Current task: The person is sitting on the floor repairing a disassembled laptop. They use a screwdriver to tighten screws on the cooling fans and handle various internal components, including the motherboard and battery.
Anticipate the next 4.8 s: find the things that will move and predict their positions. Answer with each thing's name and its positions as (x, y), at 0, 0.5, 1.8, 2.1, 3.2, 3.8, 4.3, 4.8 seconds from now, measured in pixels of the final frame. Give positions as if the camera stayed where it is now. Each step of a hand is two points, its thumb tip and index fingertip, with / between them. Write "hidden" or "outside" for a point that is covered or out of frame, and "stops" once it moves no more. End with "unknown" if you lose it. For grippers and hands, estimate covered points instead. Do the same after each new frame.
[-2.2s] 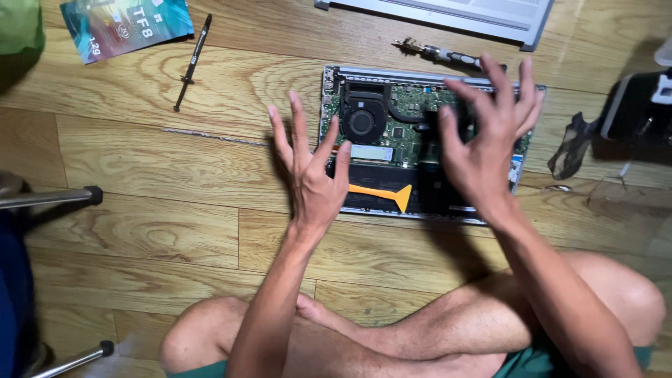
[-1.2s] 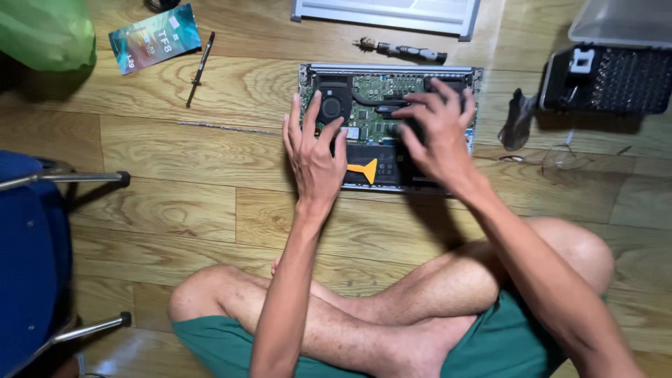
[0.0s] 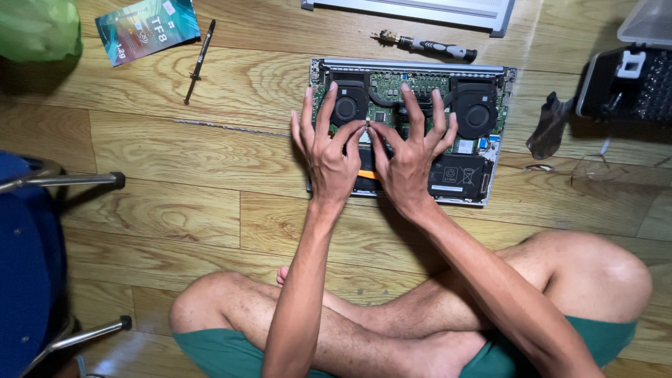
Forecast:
left hand: (367, 125)/(364, 126) (370, 126)/(366, 128) (369, 124)/(366, 126) (368, 122)/(365, 124) (365, 127)/(362, 129) (366, 131)/(359, 129) (475, 138)/(467, 123) (468, 133)/(468, 130)
right hand: (370, 125)/(375, 130) (372, 123)/(376, 125) (371, 121)/(374, 123) (372, 122)/(375, 122) (405, 107)/(406, 107) (454, 131)/(455, 124) (519, 125)/(516, 106) (504, 138)/(499, 127)

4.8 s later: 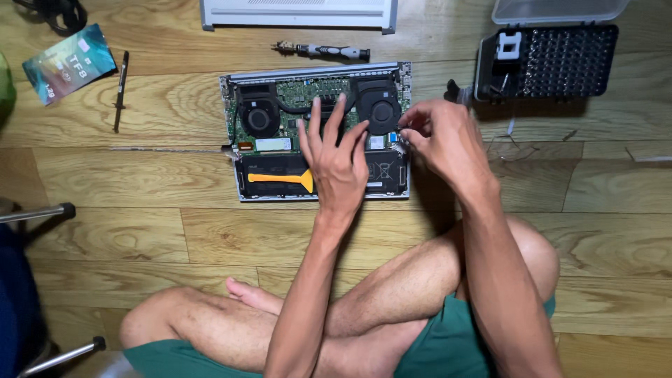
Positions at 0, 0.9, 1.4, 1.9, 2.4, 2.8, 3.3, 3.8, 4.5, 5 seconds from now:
left hand: (364, 132)/(367, 129) (385, 167)/(378, 153) (387, 168)/(380, 150) (378, 166)/(372, 149) (377, 165)/(372, 150) (376, 165)/(373, 150) (375, 165)/(373, 150) (387, 151)/(389, 120) (396, 157)/(392, 126) (401, 156)/(392, 126)
right hand: (404, 133)/(399, 122) (398, 149)/(396, 143) (403, 152)/(401, 146) (395, 151)/(388, 148) (403, 150)/(399, 147) (403, 138)/(406, 136) (396, 137)/(398, 137) stops

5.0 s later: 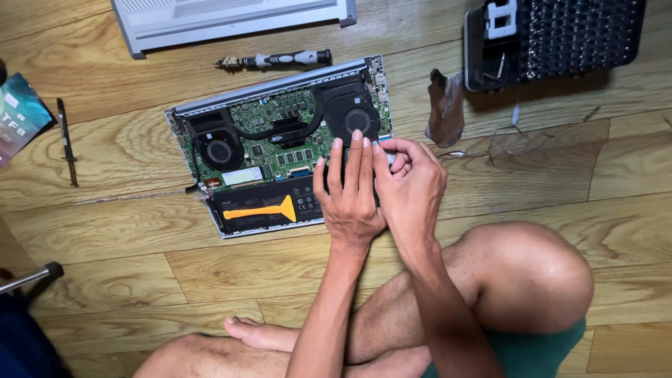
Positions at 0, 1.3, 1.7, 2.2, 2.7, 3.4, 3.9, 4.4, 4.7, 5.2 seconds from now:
right hand: (378, 147)/(383, 143) (382, 140)/(385, 140) (381, 140)/(386, 141) (383, 140)/(388, 140) (380, 136)/(384, 138) (379, 133)/(385, 135) (384, 130)/(388, 131) stops

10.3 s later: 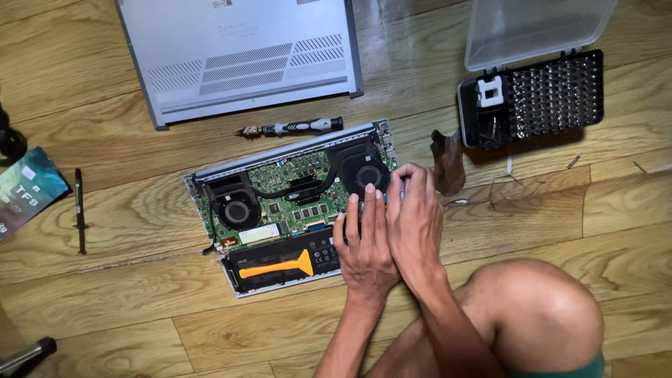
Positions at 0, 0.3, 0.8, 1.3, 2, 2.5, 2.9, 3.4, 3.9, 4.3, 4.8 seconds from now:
right hand: (395, 177)/(399, 176) (395, 178)/(399, 177) (391, 175)/(395, 174) (394, 174)/(396, 174) (389, 173)/(391, 174) (390, 172)/(394, 172) (393, 169)/(395, 169) (391, 170)/(395, 172) (391, 171)/(393, 172) (392, 169)/(393, 170) (386, 170)/(388, 167)

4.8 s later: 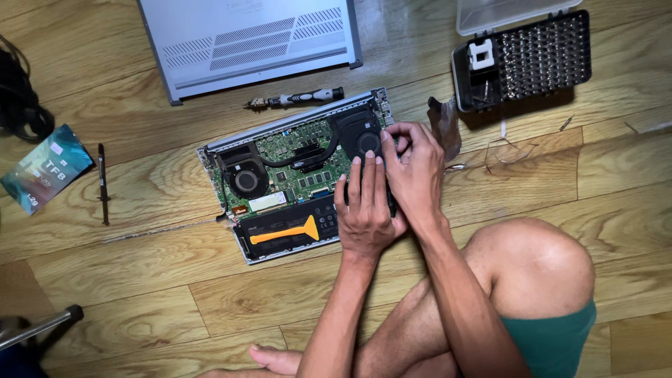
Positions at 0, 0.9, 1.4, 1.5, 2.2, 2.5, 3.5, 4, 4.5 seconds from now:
grey and black precision screwdriver: (296, 99) (296, 99) (296, 99) (296, 99) (296, 99) (296, 99) (296, 99) (294, 95) (376, 138)
left hand: (392, 195)/(380, 160) (391, 194)/(378, 159) (389, 197)/(377, 165) (389, 200)/(378, 173) (333, 233)/(315, 216) (314, 196)/(305, 182) (287, 164)/(281, 135) (291, 98)/(291, 89) (365, 148)/(366, 129)
right hand: (386, 133)/(388, 131) (387, 127)/(391, 128) (384, 134)/(390, 129) (382, 139)/(391, 129) (395, 171)/(398, 162) (413, 152)/(405, 144) (351, 186)/(346, 177) (404, 130)/(399, 115) (386, 136)/(396, 93)

